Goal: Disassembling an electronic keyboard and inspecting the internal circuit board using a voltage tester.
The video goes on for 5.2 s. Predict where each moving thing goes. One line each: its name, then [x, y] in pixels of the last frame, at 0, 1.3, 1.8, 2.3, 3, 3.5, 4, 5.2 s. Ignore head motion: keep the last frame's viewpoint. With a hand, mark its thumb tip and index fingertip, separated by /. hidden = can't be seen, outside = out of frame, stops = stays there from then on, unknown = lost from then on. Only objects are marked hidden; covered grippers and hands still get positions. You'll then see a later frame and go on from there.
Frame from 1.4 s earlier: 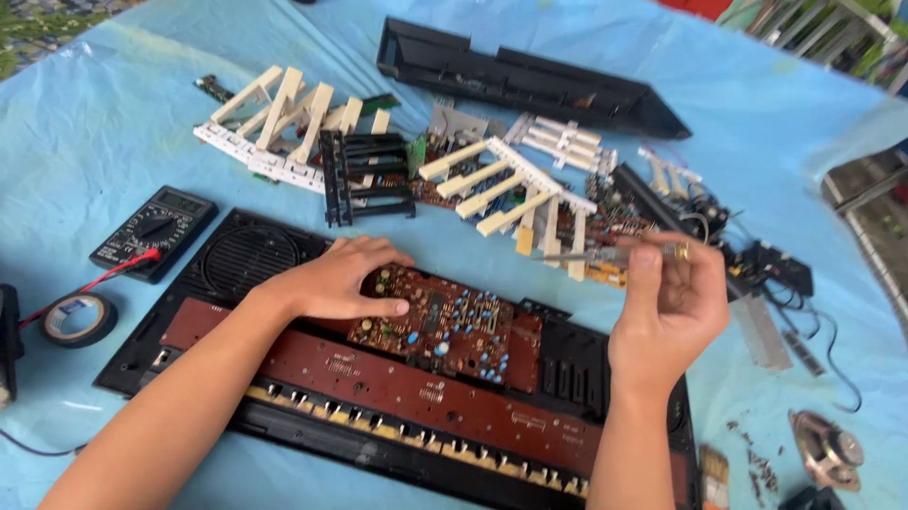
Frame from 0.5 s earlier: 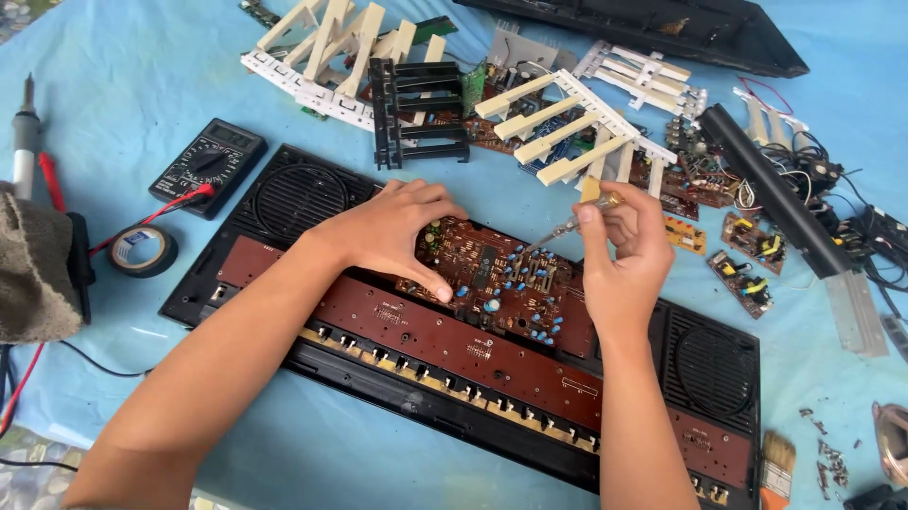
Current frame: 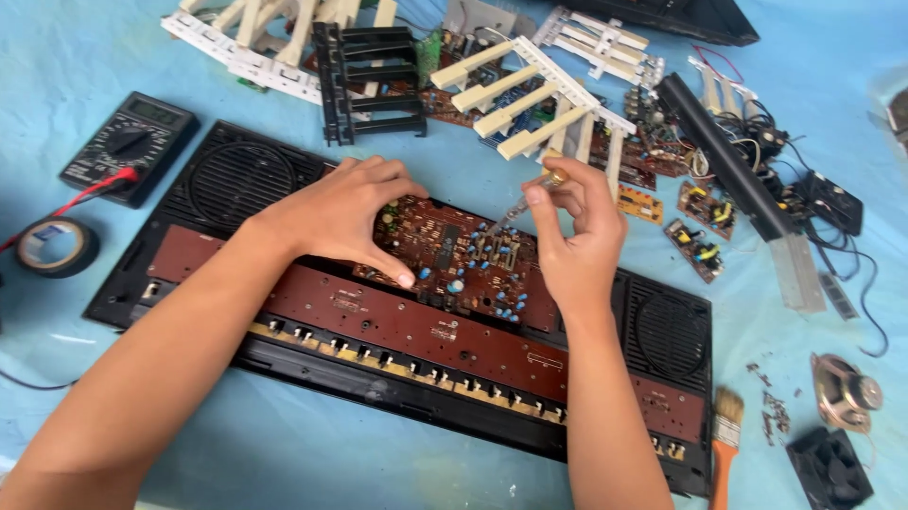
clear voltage tester screwdriver with brass cap: [521, 207] [502, 227] [496, 237] [523, 238] [514, 233] [551, 224] [533, 233] [506, 222]
right hand: [535, 185]/[548, 160] [486, 235]/[490, 241] [490, 249]/[493, 258] [503, 249]/[501, 251] [504, 241]/[515, 257] [532, 225]/[532, 236] [520, 244]/[519, 249] [519, 209]/[515, 188]

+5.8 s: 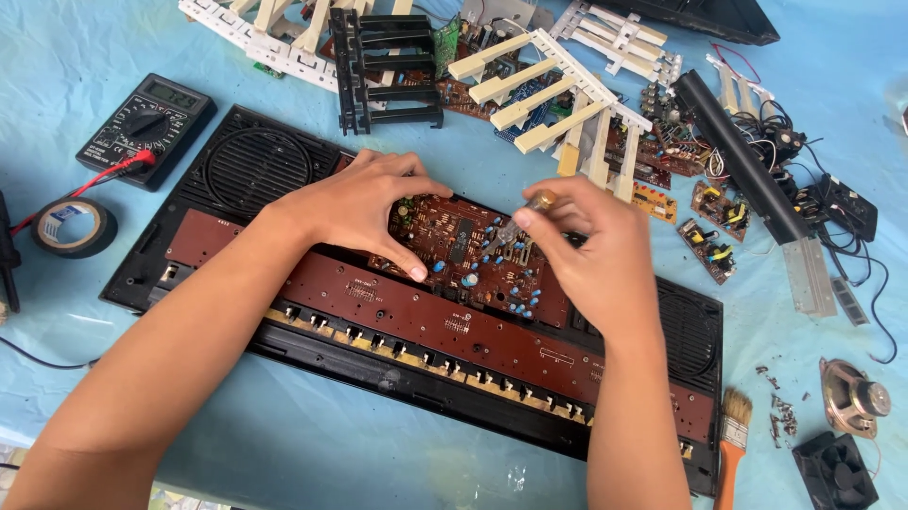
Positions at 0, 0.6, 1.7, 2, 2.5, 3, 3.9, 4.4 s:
clear voltage tester screwdriver with brass cap: [514, 225] [553, 227] [562, 224] [563, 222] [555, 226] [553, 227] [570, 233] [566, 229]
right hand: [523, 214]/[522, 194] [567, 212]/[569, 195] [566, 214]/[593, 207] [573, 216]/[590, 204] [562, 217]/[569, 202] [564, 222]/[557, 211] [547, 235]/[584, 244] [557, 223]/[564, 237]

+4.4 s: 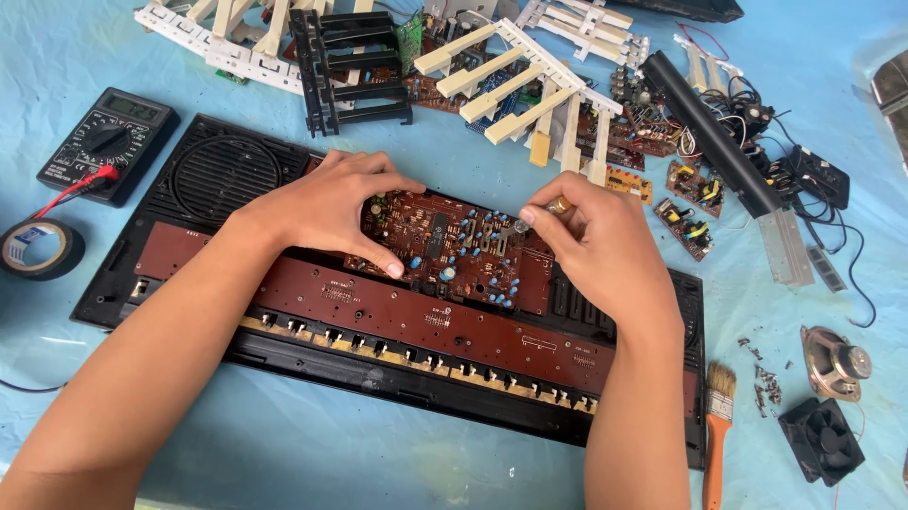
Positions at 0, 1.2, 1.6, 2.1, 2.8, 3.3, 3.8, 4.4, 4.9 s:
right hand: [526, 213]/[534, 226] [525, 222]/[531, 231] [522, 227]/[528, 235] [519, 230]/[525, 237] [518, 230]/[526, 238] [518, 232]/[526, 240] [532, 230]/[545, 219] [538, 221]/[535, 211] [517, 236]/[551, 232]

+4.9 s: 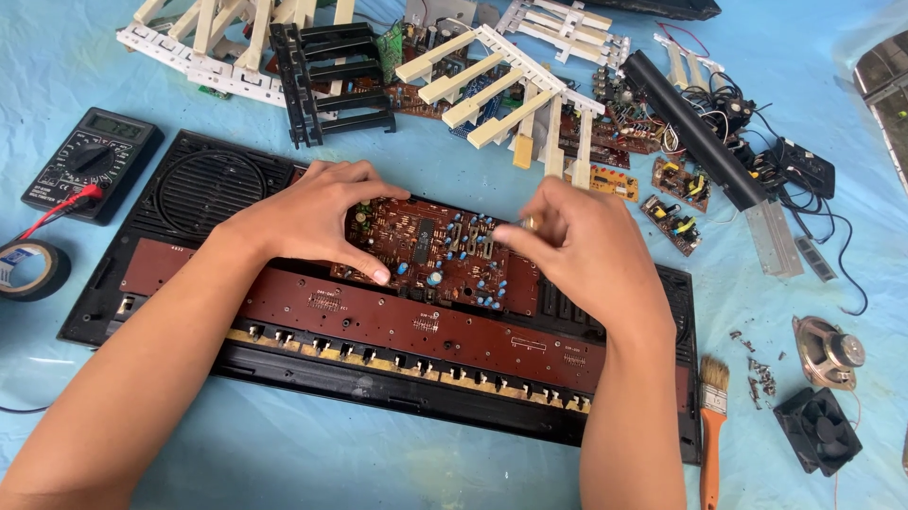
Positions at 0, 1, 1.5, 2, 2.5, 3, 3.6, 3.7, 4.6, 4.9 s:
clear voltage tester screwdriver with brass cap: [522, 225] [561, 202] [542, 223] [534, 227] [530, 229] [526, 228] stops
right hand: [498, 238]/[530, 232] [578, 173]/[582, 186] [520, 229]/[519, 222] [515, 236]/[511, 238] [515, 234]/[512, 242] [516, 234]/[515, 243] [519, 233]/[520, 245] [519, 230]/[520, 244] [516, 248]/[519, 245] [516, 243]/[516, 244]

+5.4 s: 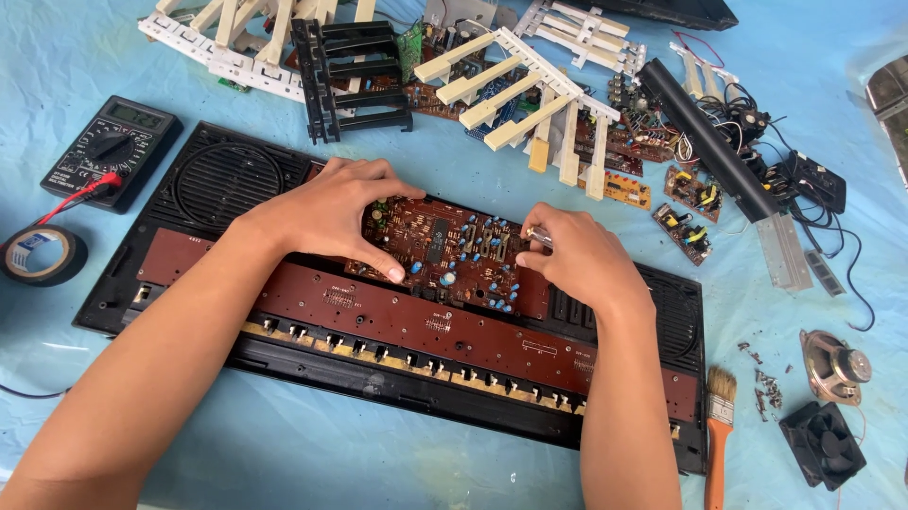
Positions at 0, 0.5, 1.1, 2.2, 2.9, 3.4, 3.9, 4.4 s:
clear voltage tester screwdriver with brass cap: [538, 237] [550, 236] [528, 215] [476, 219] [474, 228] stops
left hand: [399, 290]/[412, 201] [398, 291]/[412, 203] [390, 284]/[417, 199] [371, 199]/[401, 181] stops
right hand: [528, 259]/[529, 241] [538, 251]/[543, 226] [518, 219]/[511, 204] [489, 213]/[491, 203] [476, 227]/[473, 216] stops

